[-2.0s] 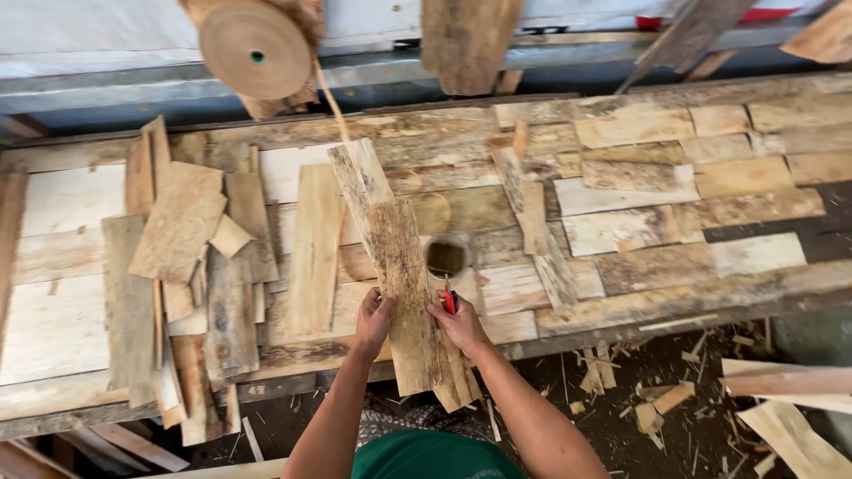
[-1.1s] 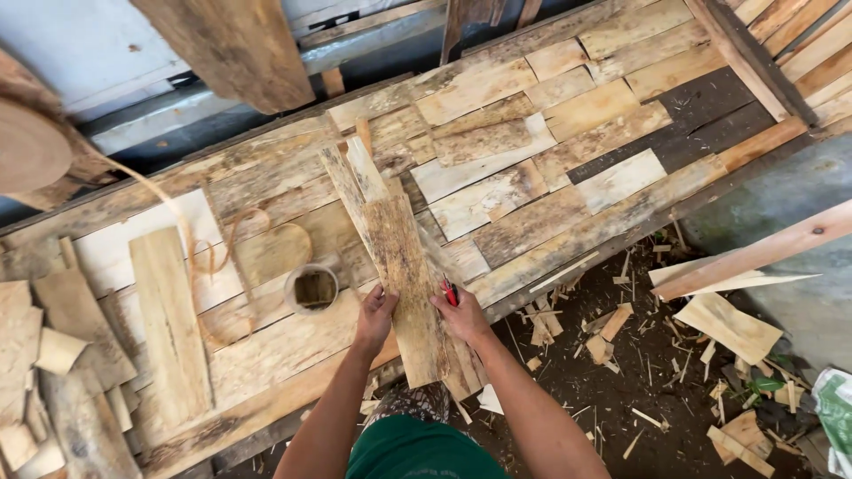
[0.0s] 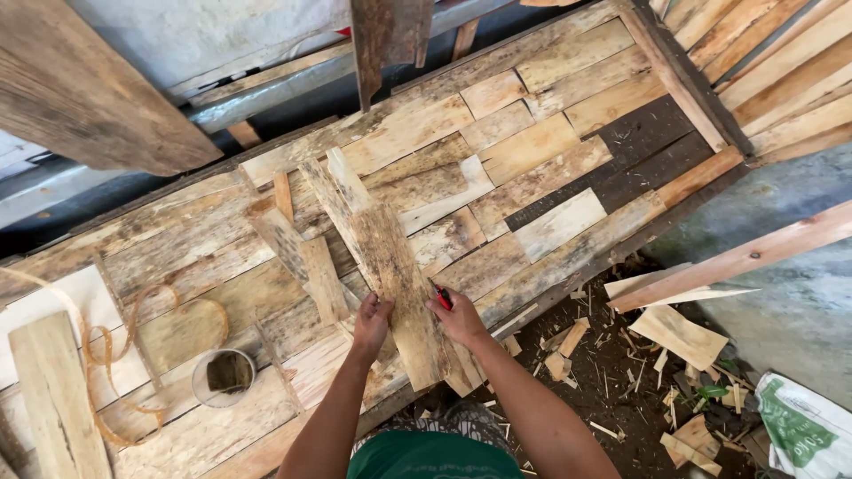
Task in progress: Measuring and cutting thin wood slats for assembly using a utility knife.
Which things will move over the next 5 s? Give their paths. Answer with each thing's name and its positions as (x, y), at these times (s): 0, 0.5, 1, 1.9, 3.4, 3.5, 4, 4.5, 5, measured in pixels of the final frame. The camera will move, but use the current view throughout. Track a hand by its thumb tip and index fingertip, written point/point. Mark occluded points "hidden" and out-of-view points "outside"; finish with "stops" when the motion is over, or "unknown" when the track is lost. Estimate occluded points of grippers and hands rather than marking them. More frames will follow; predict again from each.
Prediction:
red utility knife: (443, 298) (482, 268) (515, 240) (510, 230) (516, 223) (522, 220) (574, 182) (599, 155) (596, 153)
short wide brown wood slat: (398, 295) (433, 273) (447, 264) (422, 266) (461, 231) (468, 228) (453, 225) stops
long mottled wood slat with split end: (386, 253) (425, 232) (477, 223) (474, 209) (468, 197) stops
left hand: (392, 299)/(394, 298) (434, 272)/(435, 274) (452, 261)/(450, 258) (417, 259)/(408, 254) (454, 224)/(444, 212) (458, 220)/(451, 205) (527, 186)/(514, 168) (567, 165)/(554, 146) (576, 165)/(553, 145)
right hand: (426, 303)/(433, 304) (470, 273)/(474, 273) (507, 247)/(502, 241) (499, 235)/(494, 231) (507, 224)/(501, 224) (512, 221)/(506, 222) (566, 182)/(564, 180) (594, 156)/(594, 145) (591, 156)/(591, 145)

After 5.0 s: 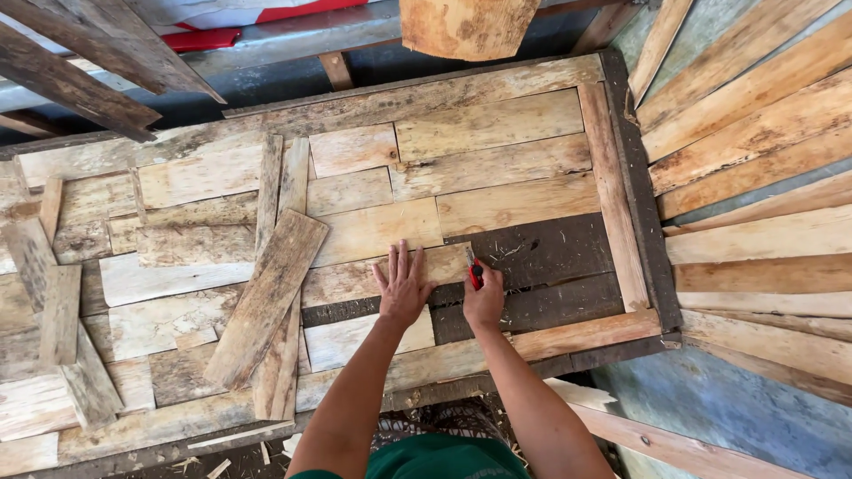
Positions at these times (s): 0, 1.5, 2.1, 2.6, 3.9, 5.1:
red utility knife: (475, 274) (480, 273) (469, 269) (451, 265) (448, 272) (459, 280)
right hand: (465, 275)/(476, 260) (467, 276)/(474, 266) (468, 282)/(474, 259) (453, 287)/(459, 253) (450, 297)/(453, 257) (460, 311)/(467, 275)

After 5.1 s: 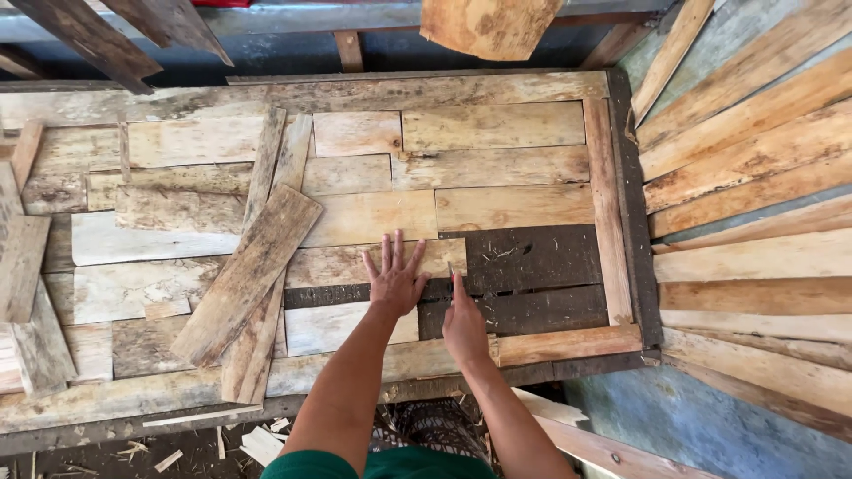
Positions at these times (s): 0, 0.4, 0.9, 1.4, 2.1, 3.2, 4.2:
red utility knife: (453, 275) (445, 258) (444, 259) (445, 262) (454, 293) (446, 262) (443, 261)
right hand: (451, 306)/(461, 270) (444, 281)/(452, 246) (442, 280)/(449, 245) (442, 283)/(451, 247) (450, 317)/(460, 283) (445, 280)/(454, 247) (443, 280)/(450, 247)

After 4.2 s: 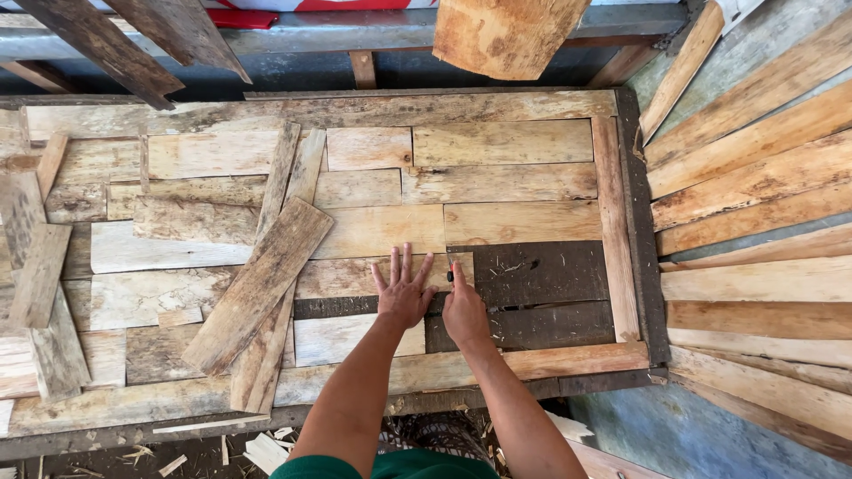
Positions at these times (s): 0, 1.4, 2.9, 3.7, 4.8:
red utility knife: (451, 274) (455, 302) (478, 260) (426, 374) (454, 307)
small wood offcut: hidden hidden (459, 269) (417, 403) hidden
left hand: (437, 285)/(431, 253) (437, 285)/(431, 253) (437, 284)/(430, 252) (387, 298)/(391, 275) (256, 338)/(237, 310)
right hand: (451, 292)/(458, 260) (452, 331)/(462, 291) (462, 267)/(468, 265) (420, 396)/(421, 389) (439, 309)/(440, 308)

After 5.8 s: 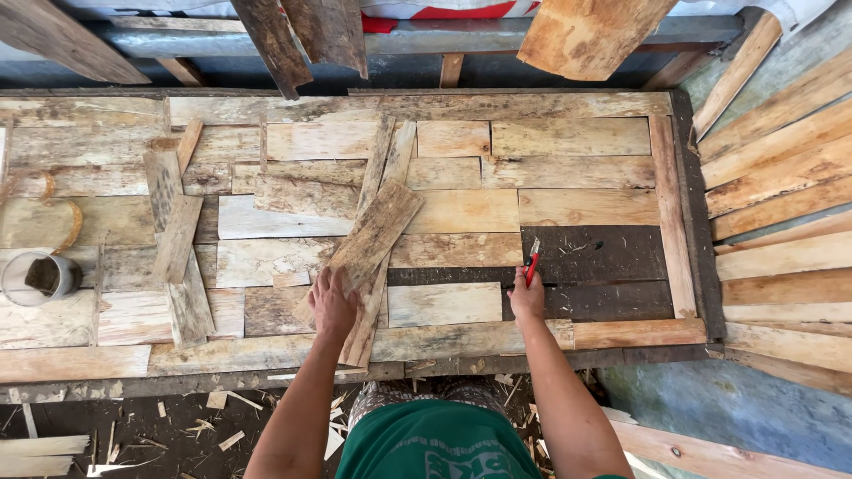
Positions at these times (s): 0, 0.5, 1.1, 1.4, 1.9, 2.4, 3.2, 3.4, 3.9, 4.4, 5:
red utility knife: (531, 267) (519, 274) (426, 271) (402, 272) (408, 271) (426, 266) (468, 270) (473, 268) (434, 239) (431, 238) (430, 231)
short wide brown wood slat: (365, 250) (359, 252) (291, 252) stops
long mottled wood slat with split end: (377, 242) (377, 242) (377, 242) (377, 242) (380, 243) (395, 245) (435, 266) (437, 261) stops
left hand: (355, 293)/(339, 266) (351, 288)/(324, 262) (270, 277)/(260, 270) (332, 277)/(329, 263) (357, 277)/(351, 266) (375, 281)/(376, 278) (419, 287)/(418, 280) (417, 282)/(410, 275) (426, 271)/(422, 238) stops
right hand: (518, 269)/(516, 269) (508, 277)/(507, 276) (411, 280)/(413, 284) (388, 283)/(395, 280) (396, 284)/(399, 277) (404, 275)/(413, 272) (451, 282)/(458, 279) (461, 275)/(471, 276) (438, 254)/(437, 227) (437, 256)/(439, 228) (434, 248)/(437, 221)

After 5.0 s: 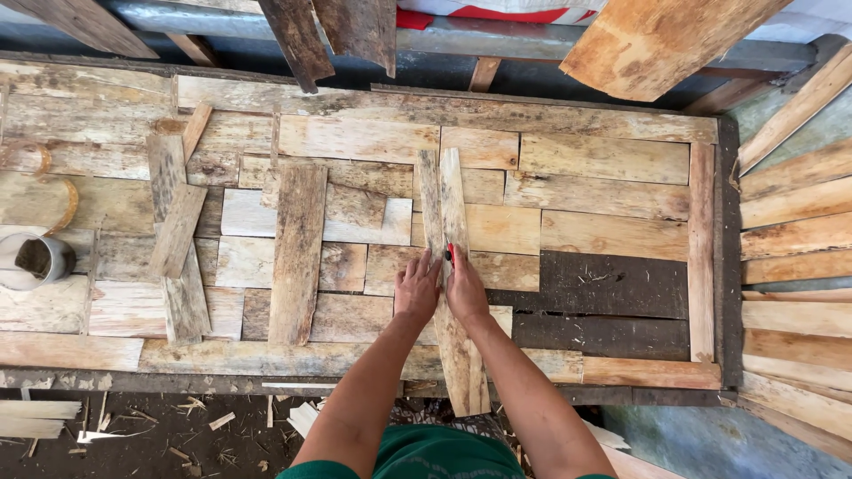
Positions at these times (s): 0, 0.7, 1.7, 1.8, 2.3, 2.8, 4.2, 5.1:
red utility knife: (450, 254) (448, 261) (450, 275) (450, 278) (456, 305) (467, 263) (461, 267) (469, 328)
long mottled wood slat with split end: (450, 279) (449, 281) (450, 279) (450, 280) (451, 283) (461, 239) (458, 222) (463, 222)
right hand: (453, 273)/(459, 244) (451, 281)/(458, 249) (456, 300)/(460, 266) (456, 305)/(460, 269) (454, 328)/(466, 295) (464, 287)/(478, 253) (464, 289)/(473, 257) (466, 353)/(479, 320)

